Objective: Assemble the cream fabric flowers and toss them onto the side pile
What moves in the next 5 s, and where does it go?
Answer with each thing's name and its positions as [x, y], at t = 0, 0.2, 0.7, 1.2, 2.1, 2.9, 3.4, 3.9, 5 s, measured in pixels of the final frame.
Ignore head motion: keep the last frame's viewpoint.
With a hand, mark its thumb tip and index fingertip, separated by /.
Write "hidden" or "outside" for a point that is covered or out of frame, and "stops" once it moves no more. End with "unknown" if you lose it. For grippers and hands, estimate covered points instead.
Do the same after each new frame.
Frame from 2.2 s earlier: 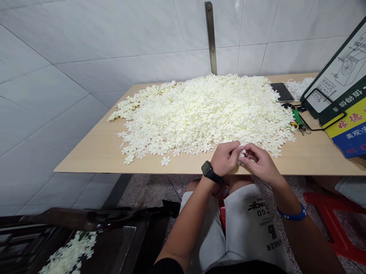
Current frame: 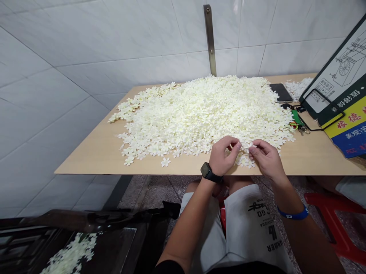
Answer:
cream fabric flower: [247, 146] [247, 146] [249, 148] [250, 149] [242, 143] [242, 142] [240, 142] [233, 143] hidden
left hand: [241, 144]/[240, 148] [238, 141]/[236, 151] [235, 139]/[238, 136] [248, 150]/[251, 149] [243, 147]/[245, 141] [243, 145]/[241, 141] [242, 143]/[239, 139] [233, 137]/[230, 146] [201, 138]/[206, 127]
right hand: [249, 147]/[250, 150] [249, 147]/[250, 148] [249, 146]/[251, 150] [246, 149]/[253, 156] [248, 146]/[252, 155] [247, 145]/[252, 147] [253, 144]/[257, 156] [253, 142]/[256, 131] [258, 152]/[256, 149]

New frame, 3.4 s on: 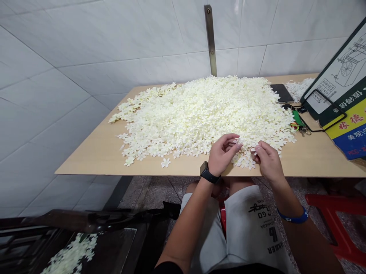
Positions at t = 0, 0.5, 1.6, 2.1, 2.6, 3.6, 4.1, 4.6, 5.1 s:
cream fabric flower: hidden hidden hidden hidden [106, 123] [241, 108] [245, 112] [243, 115] [240, 113]
left hand: [243, 144]/[240, 140] [234, 138]/[230, 147] [201, 139]/[206, 128] [107, 127]/[104, 123] [109, 120]/[107, 120] [248, 105]/[251, 101] [245, 114]/[255, 103] [247, 125]/[247, 113] [241, 112]/[229, 122]
right hand: [253, 145]/[258, 157] [253, 143]/[256, 132] [258, 153]/[257, 150] unknown

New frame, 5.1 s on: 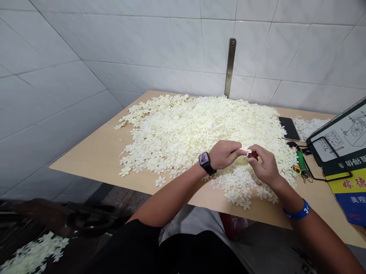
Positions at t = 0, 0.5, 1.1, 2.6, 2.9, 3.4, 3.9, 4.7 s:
cream fabric flower: [246, 151] [249, 154] [248, 155] [251, 154] [254, 155] [255, 152] [250, 151] [253, 154]
left hand: [248, 153]/[233, 157] [251, 160]/[235, 161] [253, 155]/[238, 164] [253, 157]/[249, 157] [251, 157]/[263, 150] [256, 163]/[262, 149] [248, 154]/[258, 147] [254, 160]/[266, 150]
right hand: [246, 157]/[248, 157] [249, 155]/[252, 165] [240, 166]/[248, 160] [253, 153]/[254, 164] [256, 149]/[250, 164] [258, 150]/[251, 168] [254, 152]/[250, 165] [253, 153]/[257, 168]

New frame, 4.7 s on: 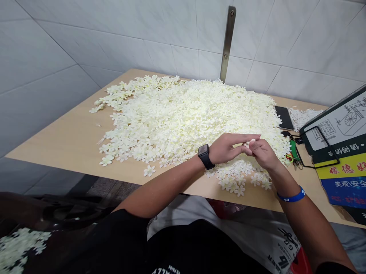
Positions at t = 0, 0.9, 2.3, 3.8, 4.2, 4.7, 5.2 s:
cream fabric flower: [250, 142] [252, 146] [252, 144] [241, 128] [242, 127] [245, 132] [244, 132]
left hand: [250, 149]/[263, 138] [253, 151]/[259, 141] [253, 152]/[258, 141] [246, 132]/[247, 125] [247, 130]/[249, 125] [249, 135]/[252, 130] [248, 138]/[249, 126]
right hand: [251, 142]/[253, 157] [259, 141]/[251, 156] [257, 143]/[256, 160] [248, 135]/[245, 142] [250, 132]/[250, 132] [247, 137]/[246, 135] [249, 134]/[248, 136]

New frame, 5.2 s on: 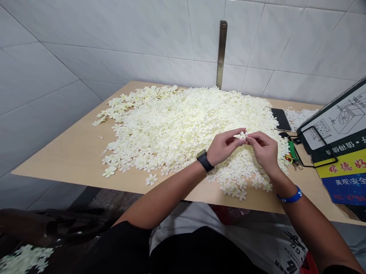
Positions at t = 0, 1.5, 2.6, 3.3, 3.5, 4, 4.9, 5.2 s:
left hand: [246, 142]/[246, 130] [241, 134]/[242, 131] [244, 139]/[239, 141] [241, 135]/[245, 131] [241, 138]/[243, 123] [244, 144]/[251, 130] [245, 140]/[247, 129] [246, 144]/[249, 132]
right hand: [247, 138]/[245, 140] [249, 135]/[250, 139] [245, 138]/[244, 141] [248, 137]/[247, 133] [248, 138]/[244, 138] [247, 139]/[244, 140] [252, 133]/[256, 134] [246, 139]/[245, 140]

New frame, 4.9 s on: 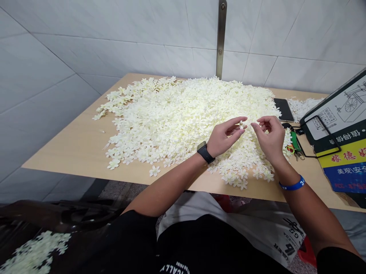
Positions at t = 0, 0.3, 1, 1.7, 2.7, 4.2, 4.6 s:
right hand: [254, 123]/[257, 125] [247, 129]/[246, 130] [250, 128]/[247, 132] [250, 126]/[251, 127] [248, 126]/[254, 128] [250, 130]/[248, 133] [251, 129]/[250, 133]

